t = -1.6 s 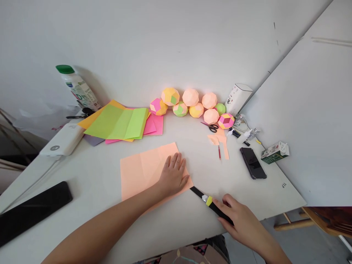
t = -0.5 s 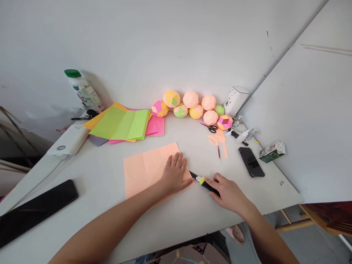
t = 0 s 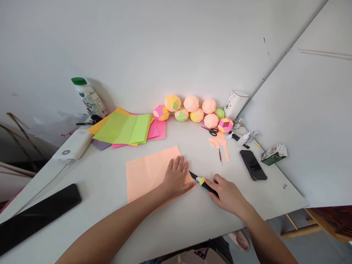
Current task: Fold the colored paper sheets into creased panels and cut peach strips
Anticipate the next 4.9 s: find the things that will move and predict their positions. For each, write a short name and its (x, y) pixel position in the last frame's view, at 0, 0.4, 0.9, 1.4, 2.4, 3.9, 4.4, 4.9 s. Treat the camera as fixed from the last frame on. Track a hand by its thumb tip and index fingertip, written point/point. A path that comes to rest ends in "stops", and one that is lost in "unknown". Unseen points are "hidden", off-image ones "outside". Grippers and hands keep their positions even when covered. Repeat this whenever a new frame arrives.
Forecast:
black and yellow utility knife: (205, 184) (202, 179) (201, 178) (197, 172) (188, 158) (207, 148) stops
large peach paper sheet: (156, 177) (156, 177) (158, 184) (159, 185) (159, 183) (162, 177) stops
wide peach paper strip: hidden hidden hidden hidden hidden (187, 164) (189, 164) (210, 138)
right hand: (214, 192)/(205, 180) (210, 187)/(202, 176) (209, 185)/(201, 174) (203, 177)/(196, 167) (193, 164)/(189, 155) (187, 158)/(184, 153) (185, 165)/(183, 153) (212, 141)/(209, 140)

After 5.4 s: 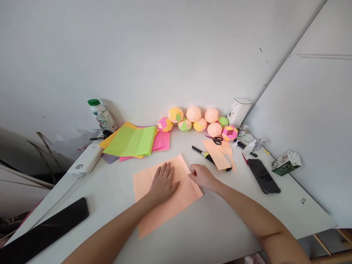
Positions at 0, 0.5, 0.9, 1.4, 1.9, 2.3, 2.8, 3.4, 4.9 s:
large peach paper sheet: (164, 192) (163, 202) (162, 202) (161, 201) (161, 201) (161, 200) (156, 198) (152, 193) (153, 193)
left hand: (178, 182)/(174, 168) (179, 186)/(182, 172) (176, 176)/(181, 173) (174, 173)/(179, 167) (176, 174)/(178, 169) (178, 176)/(178, 168) (173, 173)/(173, 167) (177, 180)/(176, 170) (177, 180)/(176, 169)
right hand: (191, 174)/(193, 176) (185, 183)/(180, 176) (182, 176)/(182, 179) (180, 179)/(180, 177) (200, 218)/(201, 214) (200, 215)/(203, 217) (205, 177)/(202, 176) (224, 163)/(220, 159) (214, 171)/(216, 167)

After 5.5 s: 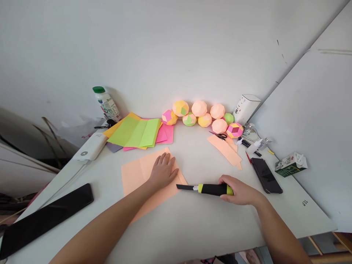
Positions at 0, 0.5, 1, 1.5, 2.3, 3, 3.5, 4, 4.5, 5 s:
black and yellow utility knife: (208, 189) (206, 201) (206, 212) (209, 219) (207, 214) (202, 197) (201, 193) (204, 204) (201, 197) (197, 185)
large peach paper sheet: (152, 181) (151, 182) (152, 181) (155, 182) (155, 183) (155, 183) (157, 184) (160, 198) stops
left hand: (176, 168)/(174, 158) (176, 168)/(174, 159) (176, 168)/(175, 159) (183, 177)/(182, 167) (186, 182)/(183, 167) (186, 181)/(183, 167) (188, 185)/(184, 169) (189, 185)/(184, 176) (190, 186)/(186, 167) (190, 188)/(185, 165)
right hand: (224, 197)/(220, 188) (218, 217)/(210, 201) (220, 230)/(209, 213) (226, 243)/(213, 222) (222, 234)/(210, 215) (214, 212)/(205, 197) (210, 206)/(202, 192) (215, 221)/(206, 204) (210, 209)/(203, 194) (205, 196)/(200, 183)

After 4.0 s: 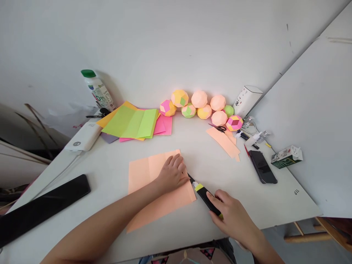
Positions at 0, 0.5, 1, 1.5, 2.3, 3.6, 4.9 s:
black and yellow utility knife: (203, 194) (201, 187) (197, 176) (195, 171) (191, 158) (200, 155) (200, 155)
large peach paper sheet: (159, 188) (160, 189) (160, 188) (160, 189) (159, 190) (160, 184) (174, 184)
narrow peach paper strip: hidden hidden hidden hidden (190, 189) (230, 151) (223, 150)
left hand: (188, 176)/(184, 167) (189, 177)/(185, 159) (190, 179)/(184, 157) (189, 178)/(184, 157) (189, 177)/(185, 156) (178, 187)/(180, 171) (187, 191)/(181, 172)
right hand: (214, 209)/(206, 194) (209, 198)/(203, 185) (205, 187)/(199, 174) (201, 178)/(196, 167) (196, 169)/(194, 159) (234, 149)/(230, 146) (202, 170)/(201, 164)

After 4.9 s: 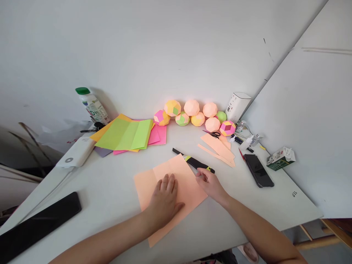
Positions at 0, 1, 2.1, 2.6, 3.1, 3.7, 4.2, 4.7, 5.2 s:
black and yellow utility knife: (194, 162) (194, 162) (194, 162) (194, 162) (194, 162) (194, 162) (194, 162) (193, 162) (218, 206)
large peach paper sheet: (168, 195) (167, 201) (166, 200) (164, 194) (164, 194) (162, 194) (163, 193) stops
left hand: (182, 201)/(177, 181) (175, 184)/(180, 183) (175, 179)/(177, 167) (171, 174)/(173, 162) (170, 172)/(172, 163) (171, 172)/(172, 164) (171, 172)/(171, 164) (171, 170)/(174, 168) (171, 170)/(174, 168)
right hand: (197, 178)/(196, 171) (187, 201)/(180, 181) (180, 205)/(176, 189) (172, 180)/(174, 176) (176, 190)/(179, 186) (191, 217)/(197, 222) (191, 212)/(198, 218) (200, 173)/(200, 166) (235, 215)/(226, 205)

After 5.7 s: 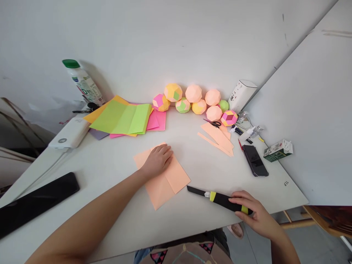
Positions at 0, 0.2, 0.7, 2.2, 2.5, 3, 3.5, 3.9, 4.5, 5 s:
black and yellow utility knife: (219, 199) (219, 198) (218, 198) (208, 190) (205, 183) (203, 180) (198, 171) (192, 162) (189, 151) (194, 153)
large peach paper sheet: (161, 175) (162, 175) (161, 174) (166, 177) (166, 178) (167, 180) (168, 181) (168, 181) (163, 184) (163, 180)
left hand: (171, 157)/(174, 155) (171, 157)/(174, 155) (177, 166)/(176, 164) (190, 187)/(188, 165) (190, 187)/(188, 165) (184, 170)/(177, 164) (184, 172)/(177, 158) (185, 172)/(178, 156) (175, 159)/(170, 147) (165, 149)/(162, 140)
right hand: (236, 211)/(228, 200) (236, 211)/(228, 200) (234, 213)/(226, 203) (225, 205)/(215, 194) (219, 195)/(211, 186) (217, 192)/(208, 183) (207, 179)/(200, 171) (201, 169)/(195, 162) (200, 159)/(194, 153) (205, 159)/(200, 153)

